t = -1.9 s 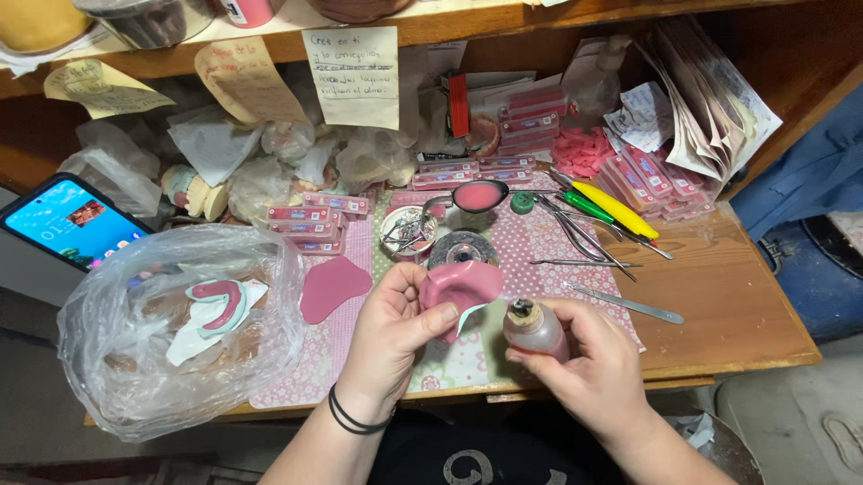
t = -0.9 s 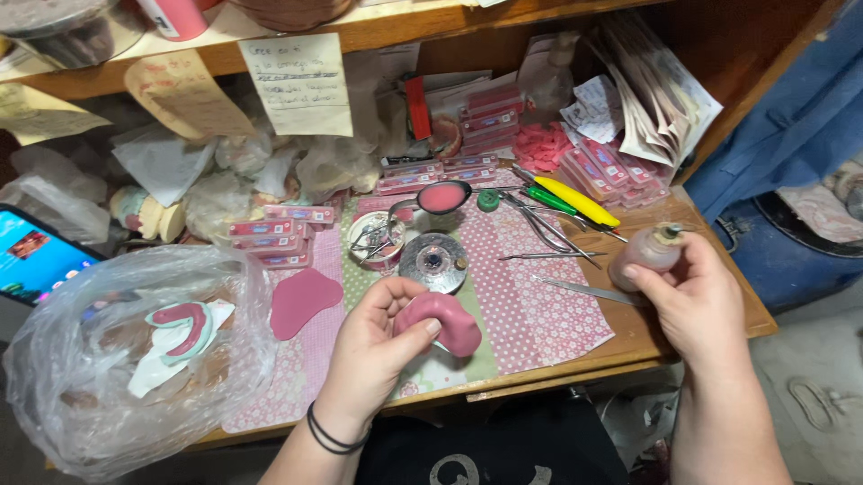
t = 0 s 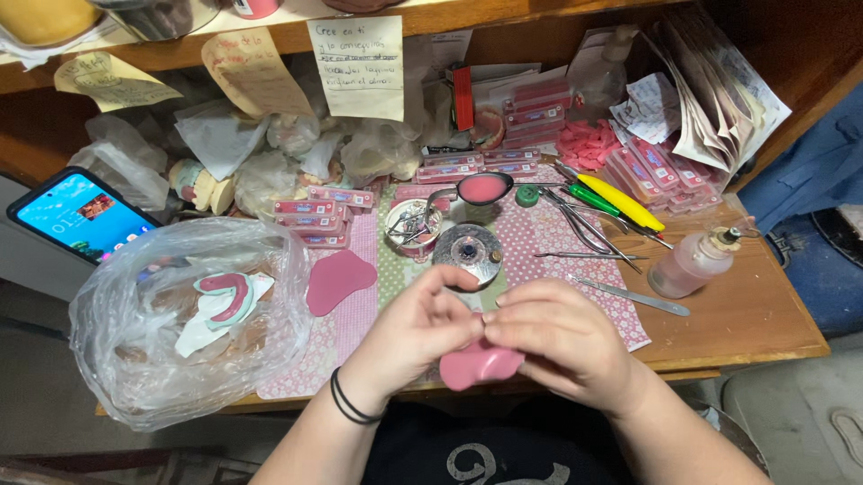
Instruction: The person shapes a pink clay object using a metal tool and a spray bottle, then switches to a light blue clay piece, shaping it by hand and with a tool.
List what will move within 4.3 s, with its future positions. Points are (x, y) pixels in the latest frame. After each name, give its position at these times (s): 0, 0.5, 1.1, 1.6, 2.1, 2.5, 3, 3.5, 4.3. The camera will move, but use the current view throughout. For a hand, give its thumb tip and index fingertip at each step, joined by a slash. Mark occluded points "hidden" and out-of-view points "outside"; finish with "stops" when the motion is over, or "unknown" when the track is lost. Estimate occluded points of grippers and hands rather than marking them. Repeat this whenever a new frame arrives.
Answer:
light blue dental cast covered in pink wax: (480, 361) (489, 344) (506, 347) (516, 346) (498, 357) (484, 361) (478, 354) (490, 353) (490, 340)
left hand: (480, 329)/(474, 292) (504, 367)/(507, 312) (502, 374)/(510, 337) (504, 364)/(519, 336) (497, 370)/(504, 348) (494, 377)/(488, 349) (487, 361)/(480, 344) (489, 374)/(473, 354) (478, 358)/(470, 346)
right hand: (508, 365)/(490, 332) (503, 346)/(501, 320) (510, 355)/(504, 323) (518, 361)/(510, 321) (512, 368)/(507, 350) (499, 368)/(494, 350) (496, 364)/(494, 345) (499, 367)/(508, 359) (510, 346)/(513, 334)

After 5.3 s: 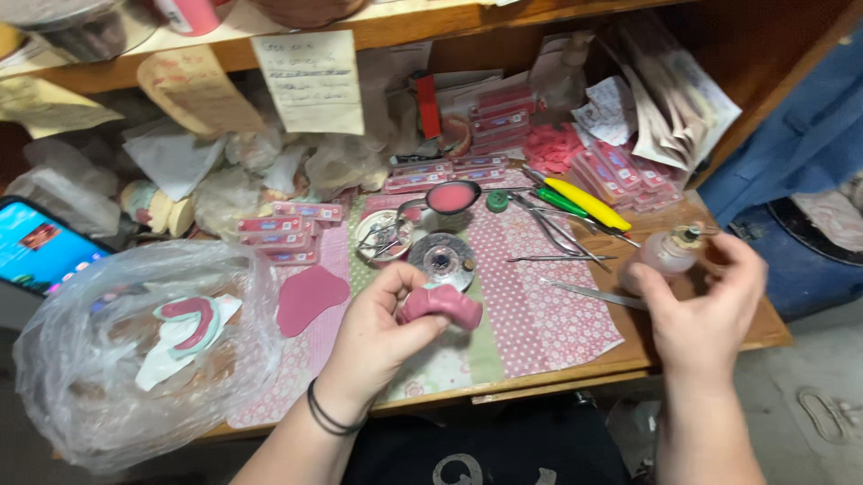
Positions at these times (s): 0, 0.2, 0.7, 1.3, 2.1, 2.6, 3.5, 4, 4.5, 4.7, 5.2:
light blue dental cast covered in pink wax: (442, 307) (424, 292) (422, 294) (427, 291) (410, 277) (416, 284) (436, 304) (430, 303) (432, 313) stops
translucent bottle with metal nozzle: (662, 259) (654, 266) (466, 331) (482, 313) (577, 289) (680, 250) (656, 254) stops
flat-handled metal scalpel: (597, 295) (597, 295) (597, 295) (597, 295) (597, 295) (597, 295) (547, 275) (523, 308) (514, 327) stops
left hand: (438, 320)/(426, 295) (422, 308)/(403, 286) (416, 303)/(404, 291) (424, 302)/(409, 287) (408, 290)/(384, 262) (415, 299)/(393, 272) (438, 321)/(421, 290) (424, 316)/(429, 284) (437, 322)/(443, 296) (435, 327)/(445, 297) (431, 330)/(443, 300)
right hand: (638, 270)/(703, 248) (619, 273)/(670, 246) (455, 364)/(476, 293) (465, 339)/(493, 284) (538, 309)/(568, 266) (649, 268)/(731, 220) (573, 301)/(570, 285) (547, 310)/(509, 289) (485, 339)/(499, 326) (484, 340)/(497, 331) (478, 340)/(491, 332)

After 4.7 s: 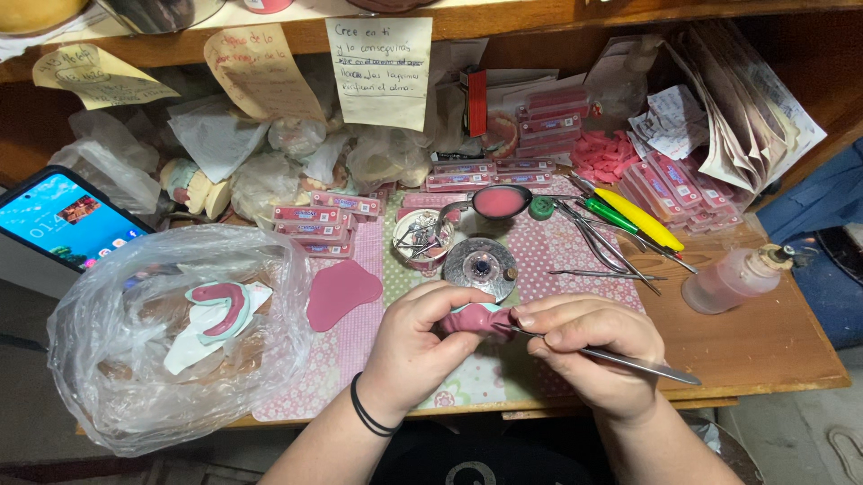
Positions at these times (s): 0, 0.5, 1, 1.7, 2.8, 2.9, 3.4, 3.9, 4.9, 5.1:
flat-handled metal scalpel: (607, 356) (599, 353) (596, 358) (594, 366) (593, 388) (594, 394) (621, 370) (606, 380) stops
left hand: (476, 333)/(489, 304) (471, 336)/(487, 306) (491, 336)/(489, 311) (502, 345)/(491, 315) (482, 339)/(480, 314) (486, 337)/(480, 313) (486, 338)/(480, 312) (489, 341)/(483, 315) (484, 336)/(467, 301) (480, 334)/(463, 299)
right hand: (532, 353)/(549, 346) (526, 352)/(541, 346) (529, 351)/(544, 347) (523, 348)/(537, 349) (522, 360)/(542, 365) (523, 361)/(541, 366) (552, 358)/(580, 355) (535, 366)/(556, 364) (543, 360)/(565, 355) (544, 361)/(566, 361)

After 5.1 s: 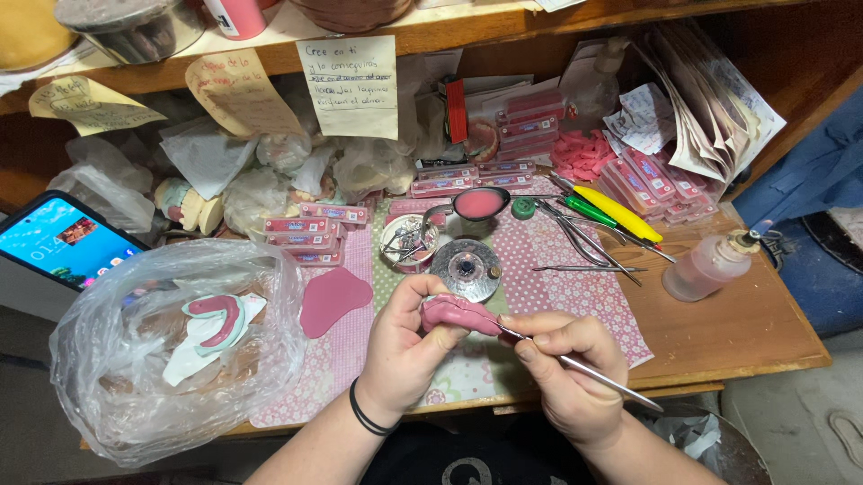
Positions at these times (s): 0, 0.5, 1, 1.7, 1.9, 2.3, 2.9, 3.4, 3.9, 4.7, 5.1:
light blue dental cast covered in pink wax: (458, 315) (461, 313) (452, 307) (482, 342) (474, 333) (473, 342) (477, 348) (463, 317) (450, 313) stops
translucent bottle with metal nozzle: (707, 267) (707, 267) (707, 267) (707, 267) (707, 267) (707, 267) (707, 267) (707, 267) (635, 295) (503, 346) (556, 315)
flat-handled metal scalpel: (577, 366) (581, 375) (590, 371) (573, 328) (584, 353) (562, 340) (555, 345) (764, 342) (670, 340) (547, 384) (600, 353)
thin pink wax strip: hidden hidden hidden (483, 312) (459, 306) (464, 324) (490, 336) hidden hidden hidden hidden
left hand: (462, 328)/(445, 296) (464, 325)/(446, 295) (458, 317)/(435, 294) (487, 352)/(477, 321) (481, 339)/(462, 319) (482, 340)/(469, 325) (496, 346)/(483, 337) (485, 333)/(470, 300) (450, 321)/(452, 302) (462, 313)/(450, 301) (463, 315)/(448, 303)
right hand: (523, 351)/(544, 349) (534, 361)/(556, 360) (545, 353)/(565, 353) (510, 314)/(546, 306) (517, 358)/(557, 330) (502, 352)/(537, 323) (491, 350)/(534, 331) (729, 291)/(788, 318) (608, 324)/(673, 308) (489, 378)/(551, 366) (542, 342)/(598, 333)

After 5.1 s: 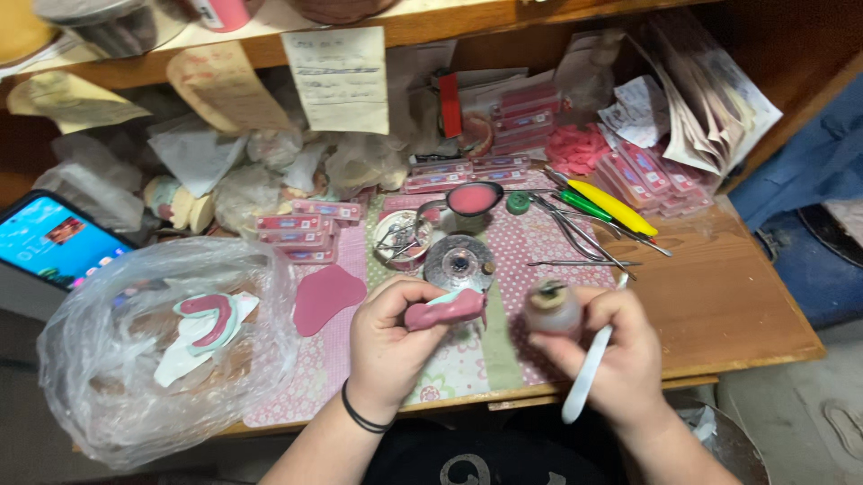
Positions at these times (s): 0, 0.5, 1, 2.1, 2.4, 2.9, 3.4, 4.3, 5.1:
light blue dental cast covered in pink wax: (445, 310) (450, 311) (456, 320) (459, 331) (461, 329) (460, 327) (457, 322) (464, 339) (467, 343)
translucent bottle with metal nozzle: (552, 313) (619, 272) stops
flat-handled metal scalpel: (596, 350) (661, 310) (587, 341) (576, 364) (581, 373) (575, 386) (567, 392) (558, 314) (534, 331)
left hand: (458, 314)/(442, 301) (462, 320)/(447, 293) (451, 333)/(459, 307) (472, 333)/(464, 321) (469, 330)/(463, 319) (467, 328)/(461, 311) (464, 325)/(454, 310) (480, 342)/(454, 325) (450, 336)/(465, 329)
right hand: (538, 340)/(594, 330) (606, 295)/(664, 279) (542, 331)/(534, 309) (512, 355)/(528, 353) (515, 357)/(532, 355) (521, 358)/(538, 367) (515, 358)/(529, 364) (514, 318)/(528, 318) (489, 367)/(493, 337)

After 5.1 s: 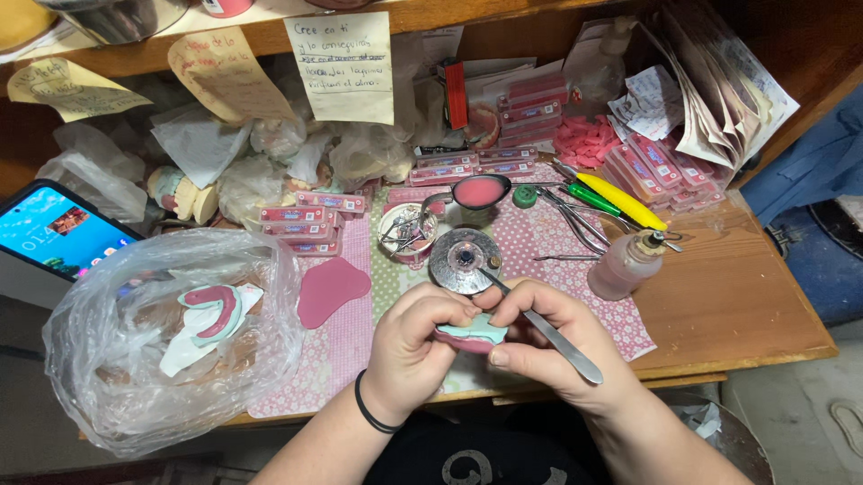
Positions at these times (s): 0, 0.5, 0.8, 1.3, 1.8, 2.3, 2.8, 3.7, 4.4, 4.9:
light blue dental cast covered in pink wax: (471, 334) (462, 314) (462, 303) (468, 307) (472, 308) (463, 299) (466, 305) (475, 322) (480, 329) (481, 329)
translucent bottle with metal nozzle: (626, 265) (626, 265) (627, 261) (524, 332) (524, 334) (583, 288) (586, 281) stops
flat-handled metal scalpel: (539, 323) (677, 383) (657, 298) (576, 352) (575, 355) (626, 314) (723, 437) (562, 349) (563, 351) (563, 360)
left hand: (454, 327)/(469, 320) (476, 321)/(460, 304) (465, 308)/(471, 298) (471, 306)/(476, 298) (471, 309)/(480, 301) (463, 304)/(459, 287) (462, 300)/(477, 288) (473, 312)/(491, 307) (476, 319)/(493, 314) (475, 318)/(489, 314)
right hand: (493, 358)/(497, 329) (660, 357)/(639, 333) (600, 286)/(664, 278) (511, 366)/(567, 344) (509, 366)/(571, 350) (567, 312)/(625, 302) (722, 417)/(657, 344) (515, 342)/(540, 341) (523, 345)/(547, 344) (524, 352)/(541, 347)

